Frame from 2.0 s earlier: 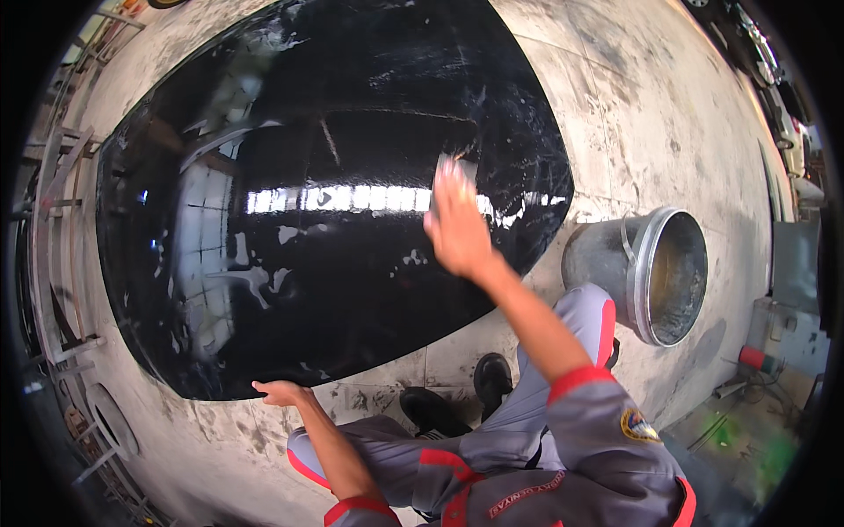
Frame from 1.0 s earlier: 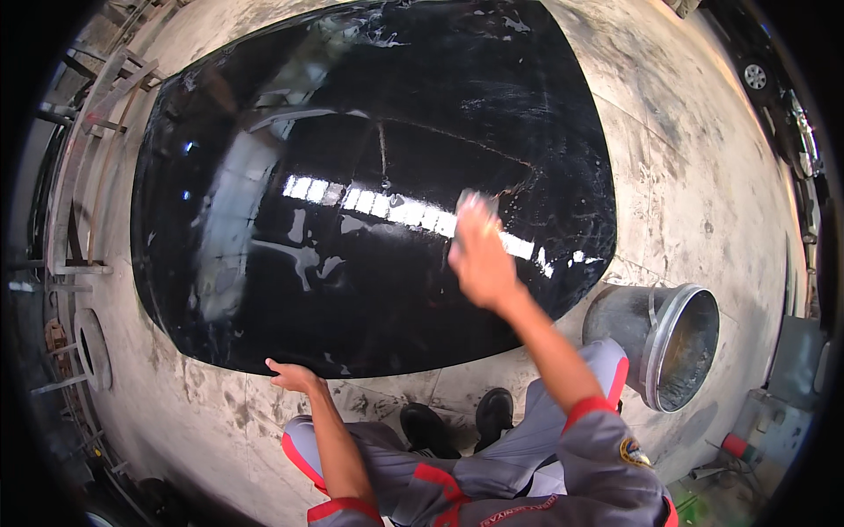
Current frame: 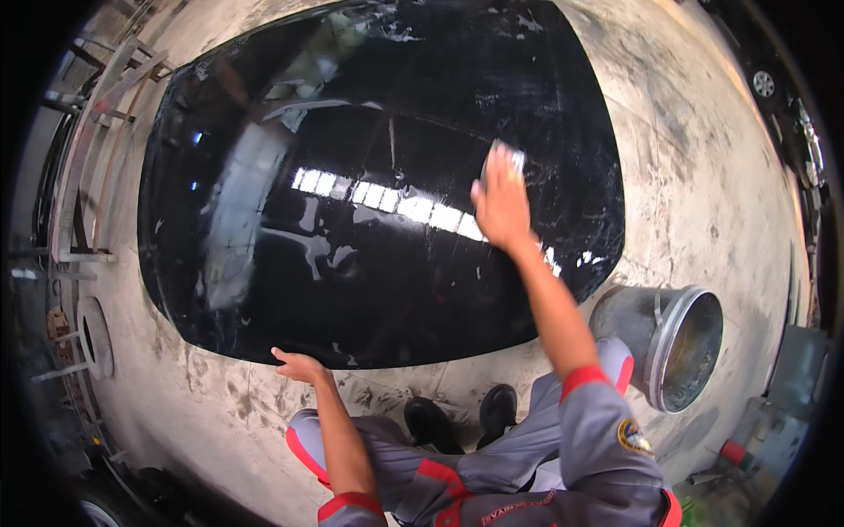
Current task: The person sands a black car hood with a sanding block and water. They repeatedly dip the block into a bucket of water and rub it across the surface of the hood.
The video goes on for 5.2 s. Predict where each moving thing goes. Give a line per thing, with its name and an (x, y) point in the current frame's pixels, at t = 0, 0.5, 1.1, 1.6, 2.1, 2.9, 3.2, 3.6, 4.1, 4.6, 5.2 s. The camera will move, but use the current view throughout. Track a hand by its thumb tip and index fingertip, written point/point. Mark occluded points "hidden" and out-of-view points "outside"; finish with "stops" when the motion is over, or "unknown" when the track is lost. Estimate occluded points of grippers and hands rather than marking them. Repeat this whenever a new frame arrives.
gray sanding block: (504, 165) (465, 240) (512, 217) (560, 165) (556, 189) (494, 165) (438, 266) (426, 264) (445, 160) (488, 142) (442, 277)
right hand: (481, 185)/(497, 154) (442, 276)/(456, 234) (492, 239)/(504, 203) (539, 175)/(555, 147) (531, 215)/(551, 184) (472, 190)/(485, 156) (424, 298)/(426, 256) (415, 297)/(415, 255) (423, 188)/(435, 150) (463, 163)/(476, 128) (433, 313)/(430, 274)

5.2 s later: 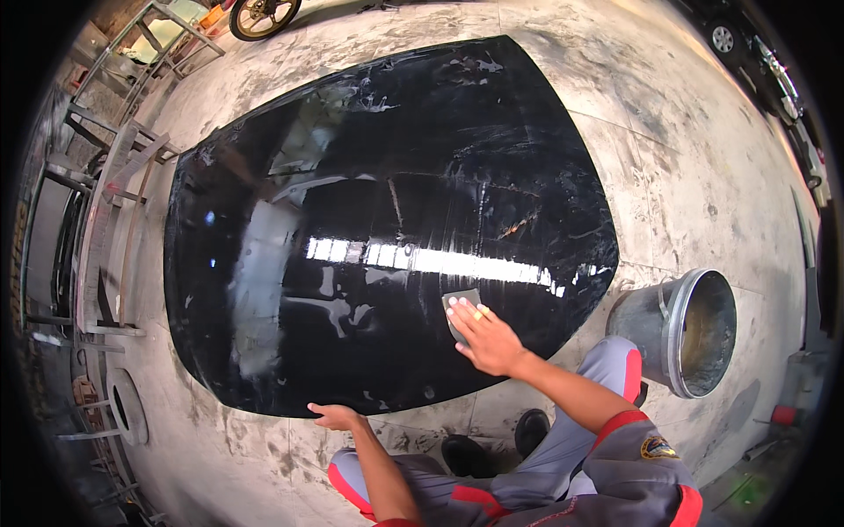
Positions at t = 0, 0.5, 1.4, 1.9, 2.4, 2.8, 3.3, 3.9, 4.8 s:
gray sanding block: (463, 314) (492, 258) (555, 191) (553, 230) (531, 333) (622, 324) (660, 289) (698, 245) (437, 300)
left hand: (307, 404)/(319, 413) (303, 400)/(314, 415) (316, 383)/(309, 394) (324, 371)/(310, 373) (356, 352)/(331, 338) (356, 349)/(330, 336) (361, 359)/(334, 343) (262, 381)/(265, 410) (273, 384)/(273, 411)
right hand: (460, 347)/(451, 313) (479, 289)/(483, 251) (538, 208)/(547, 180) (533, 250)/(547, 221) (501, 353)/(523, 325) (629, 336)/(621, 321) (666, 338)/(665, 344) (695, 268)/(695, 238) (429, 328)/(432, 292)

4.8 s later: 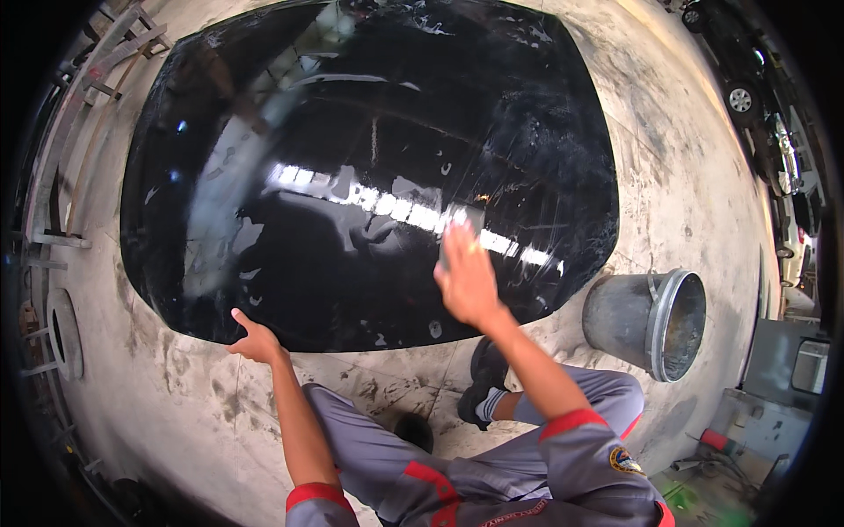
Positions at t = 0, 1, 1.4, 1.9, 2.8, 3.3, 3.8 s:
gray sanding block: (460, 231) (476, 118) (455, 129) (441, 114) (471, 159) (466, 210) (444, 200)
right hand: (444, 259)/(457, 220) (443, 164)/(454, 130) (431, 165)/(441, 131) (419, 147)/(428, 114) (448, 197)/(460, 160) (448, 229)/(461, 190) (426, 228)/(434, 188)

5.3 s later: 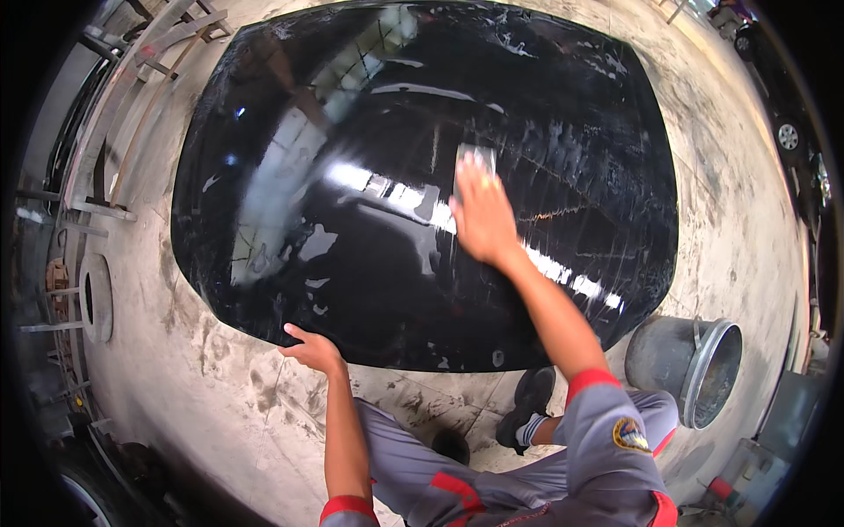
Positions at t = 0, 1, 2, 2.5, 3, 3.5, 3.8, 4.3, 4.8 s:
gray sanding block: (475, 169) (506, 217) (593, 190) (511, 234) (461, 302) (447, 300) (466, 303) (483, 326) (531, 264)
right hand: (452, 211)/(461, 172) (500, 241)/(507, 205) (561, 214)/(578, 186) (483, 278)/(498, 240) (442, 319)/(451, 280) (429, 326)/(436, 285) (444, 328)/(456, 290) (460, 350)/(471, 313) (514, 293)/(531, 258)

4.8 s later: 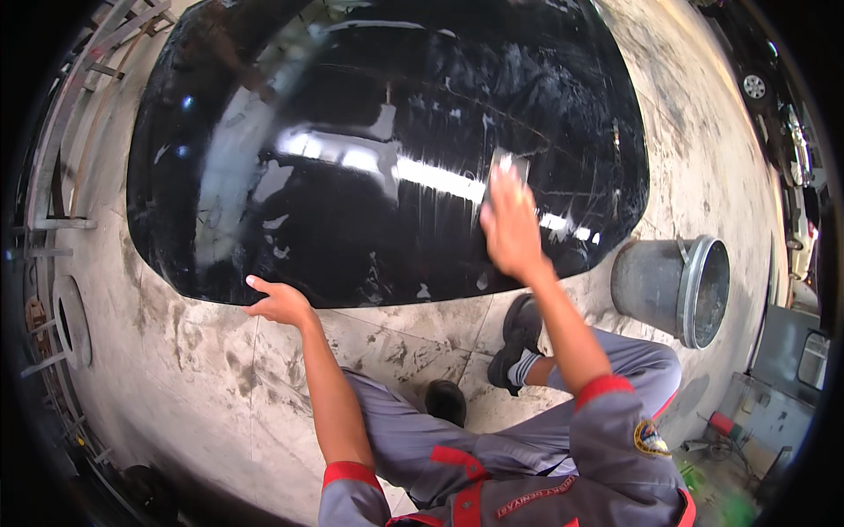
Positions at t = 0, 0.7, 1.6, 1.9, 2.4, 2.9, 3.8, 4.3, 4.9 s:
gray sanding block: (506, 178) (482, 256) (450, 210) (447, 182) (415, 241) (417, 240) (446, 182) (457, 196) (465, 255)
left hand: (255, 273)/(250, 304) (249, 277)/(247, 309) (247, 281)/(245, 310) (251, 280)/(246, 311) (249, 280)/(246, 309) (249, 275)/(242, 307) (251, 276)/(261, 292) (253, 272)/(260, 295) (254, 269)/(256, 288)
right hand: (493, 210)/(505, 171) (465, 273)/(476, 232) (432, 246)/(438, 199) (429, 210)/(439, 167) (401, 270)/(399, 223) (415, 278)/(409, 234) (418, 238)/(428, 194) (434, 250)/(442, 206) (445, 287)/(451, 244)

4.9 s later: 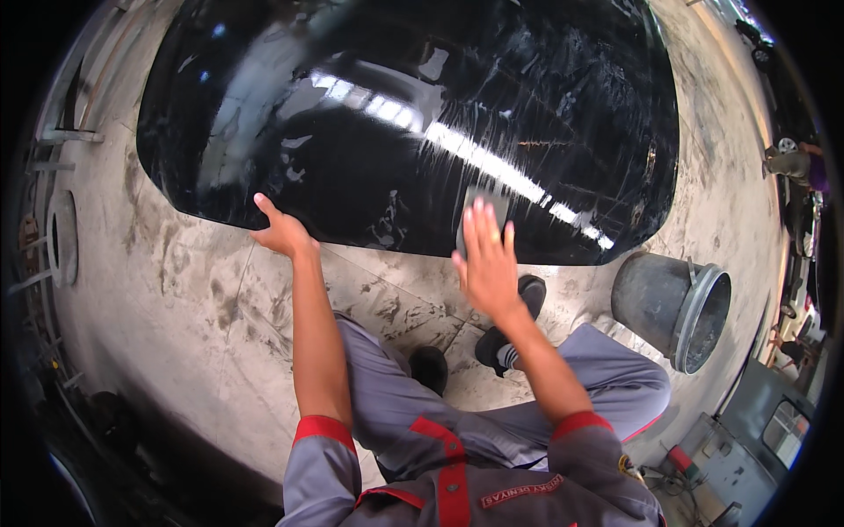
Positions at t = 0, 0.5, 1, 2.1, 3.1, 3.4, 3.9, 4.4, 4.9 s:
gray sanding block: (483, 216) (516, 170) (561, 162) hidden (591, 116) (469, 142) (509, 220) (557, 154) (540, 117)
left hand: (257, 192)/(254, 215) (259, 192)/(254, 219) (261, 189)/(257, 214) (217, 218)/(233, 205) (248, 197)/(256, 207) (250, 203)/(256, 217) stops
right hand: (454, 246)/(471, 201) (477, 210)/(497, 169) (528, 188)/(545, 154) (654, 303)/(652, 302) (580, 138)/(585, 105) (451, 184)/(466, 139) (487, 239)/(504, 200) (532, 177)/(555, 146) (493, 153)/(513, 119)

